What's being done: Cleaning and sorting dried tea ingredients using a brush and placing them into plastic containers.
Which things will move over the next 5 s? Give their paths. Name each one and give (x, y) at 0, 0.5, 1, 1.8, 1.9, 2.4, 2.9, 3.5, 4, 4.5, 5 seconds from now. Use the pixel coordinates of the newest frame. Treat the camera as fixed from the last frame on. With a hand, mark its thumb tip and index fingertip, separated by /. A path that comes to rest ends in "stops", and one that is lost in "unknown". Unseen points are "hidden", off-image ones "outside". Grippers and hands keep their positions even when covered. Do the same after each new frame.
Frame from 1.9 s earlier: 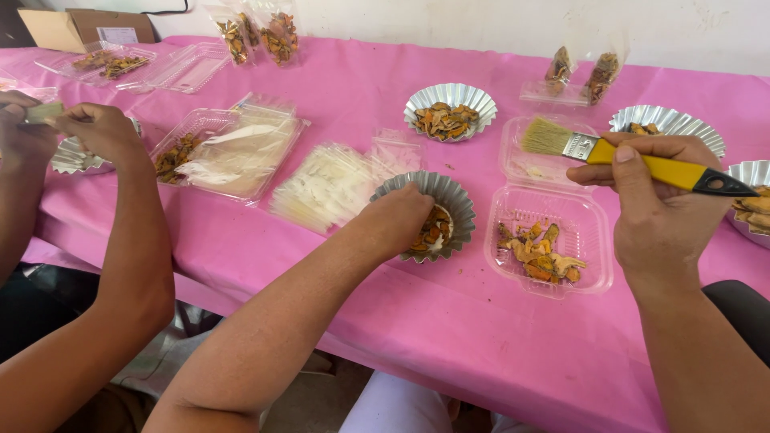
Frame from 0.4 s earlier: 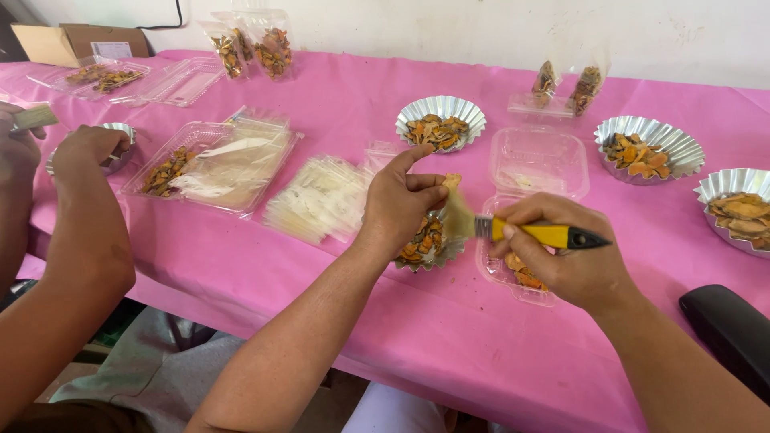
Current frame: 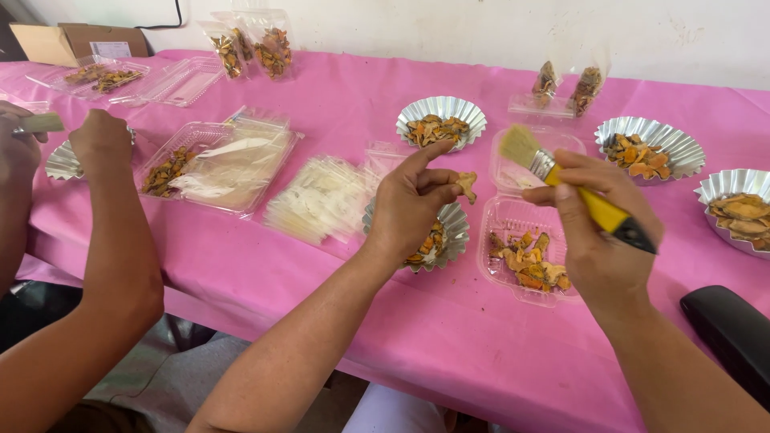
yellow-handled paintbrush: (575, 188) (546, 202) (539, 227) (632, 173) (625, 172) (596, 190) (577, 200) (527, 228) (522, 212) (516, 210) (552, 233)
dried yellow-orange root slice: (467, 184) (508, 195) (463, 189) hidden hidden hidden hidden hidden hidden hidden hidden
dark dried root slice: hidden hidden hidden hidden hidden hidden (415, 216) (449, 217) (489, 218) (485, 201) (451, 185)
left hand: (459, 188)/(451, 142) (487, 197)/(482, 158) (455, 187)/(457, 164) (513, 235)/(531, 217) (501, 226)/(539, 207) (420, 216)/(402, 220) (392, 223)/(401, 222) (426, 211)/(453, 203) (485, 219)/(496, 212) (477, 206)/(482, 200) (443, 186)/(448, 179)
right hand: (561, 188)/(556, 180) (518, 212)/(516, 207) (527, 238)/(535, 222) (624, 164)/(640, 155) (618, 165)/(629, 158) (581, 175)/(591, 174) (563, 188)/(569, 183) (507, 225)/(507, 221) (499, 223)/(498, 206) (501, 226)/(497, 212) (532, 233)/(519, 220)

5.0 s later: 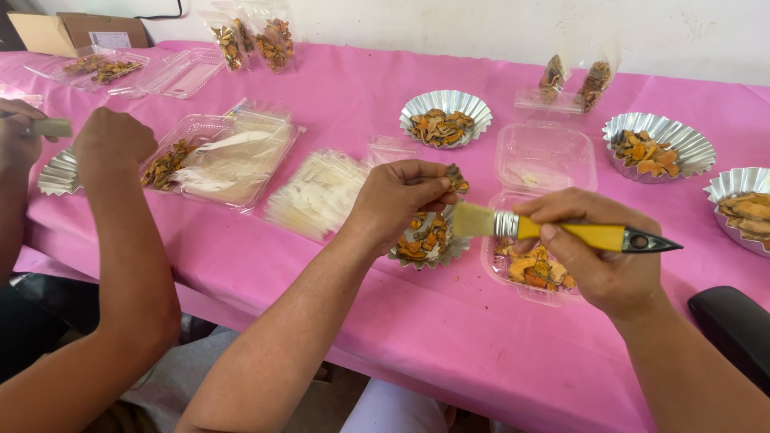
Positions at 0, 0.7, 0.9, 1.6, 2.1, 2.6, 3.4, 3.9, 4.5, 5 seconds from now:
yellow-handled paintbrush: (559, 231) (622, 176) (627, 174) (609, 180) (604, 182) (573, 196) (531, 213) (544, 214) (536, 235) (611, 182)
long dried orange root slice: hidden hidden hidden hidden hidden (459, 203) (496, 210) (483, 200) (458, 188) hidden
left hand: (447, 181)/(452, 175) (495, 208)/(505, 212) (400, 223)/(415, 223) (434, 263)/(412, 251) (415, 223)/(416, 236) (452, 212)/(460, 211) (485, 209)/(493, 203) (474, 190)/(481, 194) (452, 185)/(460, 190) (548, 226)/(530, 227)
right hand: (539, 230)/(527, 217) (613, 164)/(609, 160) (617, 163)/(614, 165) (598, 168)/(591, 171) (591, 171)/(585, 171) (562, 192)/(555, 186) (516, 224)/(507, 216) (532, 230)/(528, 208) (525, 243)/(505, 246) (601, 176)/(587, 173)

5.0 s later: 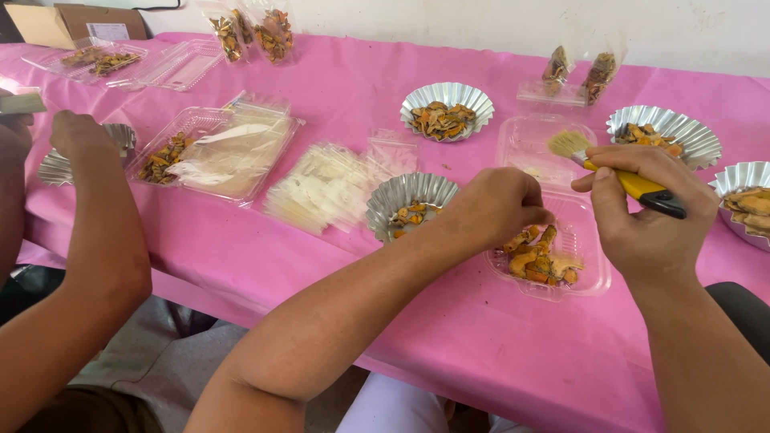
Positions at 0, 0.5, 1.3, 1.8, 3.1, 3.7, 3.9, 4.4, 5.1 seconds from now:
yellow-handled paintbrush: (616, 174) (607, 180) (568, 199) (519, 226) (542, 201) (575, 191) (621, 170) (608, 177) (566, 198)
small dried orange root slice: hidden hidden (430, 198) hidden (491, 191) (468, 187) (509, 215) hidden hidden
left hand: (551, 219)/(533, 220) (417, 227)/(417, 230) (430, 205)/(422, 197) (429, 203)/(450, 200) (491, 200)/(492, 190) (465, 190)/(469, 185) (500, 219)/(507, 215) (414, 213)/(432, 216) (441, 197)/(453, 179)
right hand: (606, 168)/(592, 165) (597, 175)/(583, 172) (551, 197)/(539, 195) (506, 232)/(494, 235) (517, 210)/(510, 195) (555, 194)/(545, 170) (610, 162)/(599, 154) (595, 170)/(586, 167) (553, 208)/(537, 205)

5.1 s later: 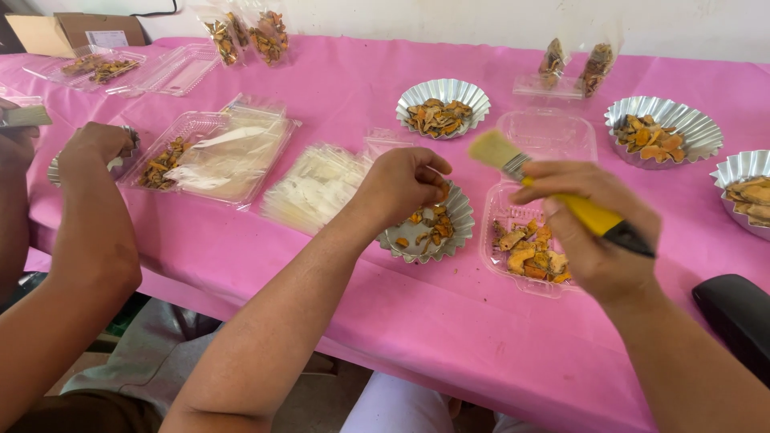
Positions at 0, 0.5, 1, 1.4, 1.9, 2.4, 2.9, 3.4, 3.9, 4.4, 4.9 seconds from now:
yellow-handled paintbrush: (558, 192) (549, 200) (529, 199) (536, 196) (518, 242) (580, 186) (604, 172) (591, 179) (553, 201) (555, 200) (530, 203)
small dried orange root slice: (443, 190) (456, 186) (489, 198) (506, 192) (464, 173) (476, 182) hidden hidden hidden hidden hidden
left hand: (437, 194)/(449, 176) (451, 192)/(461, 168) (480, 203)/(495, 167) (501, 192)/(505, 177) (461, 172)/(462, 153) (474, 181)/(476, 166) (452, 198)/(471, 199) (407, 216)/(415, 221) (429, 189)/(439, 169) (446, 196)/(456, 159) (478, 210)/(497, 177)
right hand: (546, 203)/(530, 200) (527, 211)/(520, 199) (498, 210)/(499, 192) (516, 205)/(508, 201) (511, 253)/(492, 249) (566, 190)/(554, 184) (595, 172)/(578, 170) (584, 178)/(567, 178) (539, 208)/(519, 207) (543, 204)/(526, 193) (503, 214)/(500, 207)

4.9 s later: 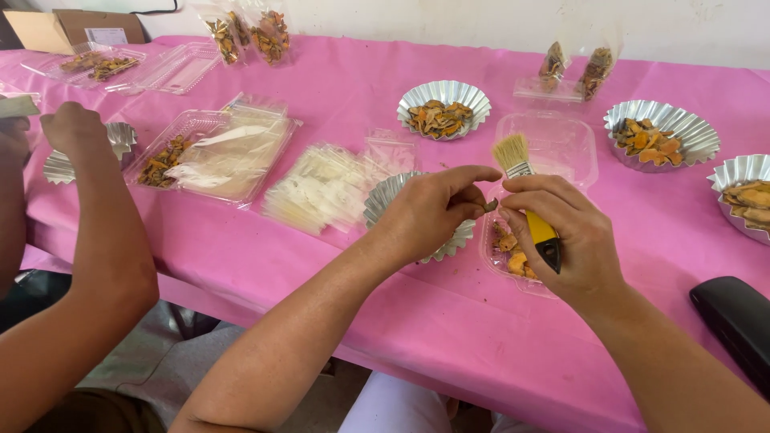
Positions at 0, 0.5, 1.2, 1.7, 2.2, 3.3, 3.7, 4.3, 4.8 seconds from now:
yellow-handled paintbrush: (531, 203) (532, 201) (526, 224) (507, 233) (584, 177) (520, 216) (540, 197) (558, 187) (569, 182)
small dark dried root piece: (491, 206) (497, 202) (447, 186) hidden hidden hidden hidden hidden hidden
dried yellow-brown root slice: hidden hidden hidden hidden hidden (445, 196) (451, 188) (523, 184) (509, 176)
left hand: (478, 210)/(498, 178) (491, 203)/(493, 194) (448, 175)/(453, 175) (445, 166)/(453, 160) (514, 206)/(527, 206) (444, 189)/(447, 208) (445, 184)/(449, 185) (519, 185)/(521, 186) (508, 179)/(505, 173)
right hand: (504, 214)/(501, 207) (510, 211)/(501, 207) (509, 231)/(501, 224) (506, 253)/(479, 238) (567, 180)/(557, 162) (504, 228)/(484, 224) (520, 206)/(506, 197) (529, 192)/(528, 186) (541, 194)/(534, 174)

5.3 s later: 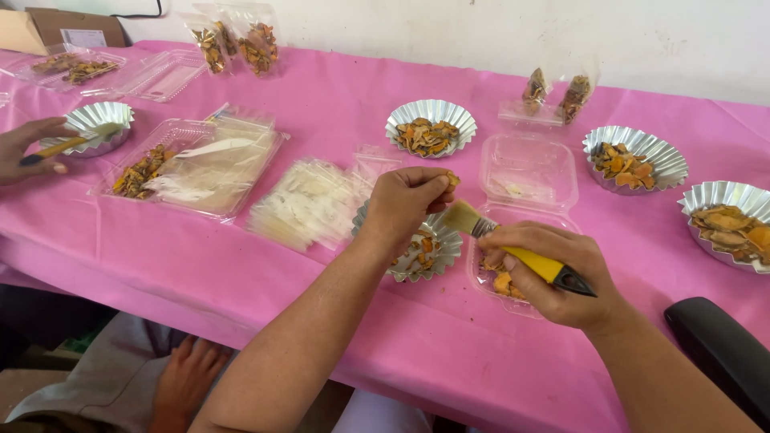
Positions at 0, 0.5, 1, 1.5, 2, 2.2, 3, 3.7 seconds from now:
yellow-handled paintbrush: (515, 248) (556, 206) (588, 190) (572, 198) (519, 228) (541, 210) (572, 199) (588, 193)
small dried orange root piece: hidden hidden hidden hidden hidden (447, 194) (481, 179) (498, 177)
left hand: (447, 179)/(454, 176) (457, 186)/(464, 184) (487, 220)/(523, 219) (400, 239)/(409, 246) (434, 201)/(443, 173) (445, 204)/(444, 171) (477, 189)/(478, 156) (494, 188)/(499, 156)
right hand: (509, 260)/(483, 243) (540, 211)/(528, 196) (576, 188)/(564, 188) (561, 201)/(549, 197) (511, 236)/(493, 243) (520, 217)/(508, 217) (566, 208)/(555, 191) (605, 178)/(591, 185)

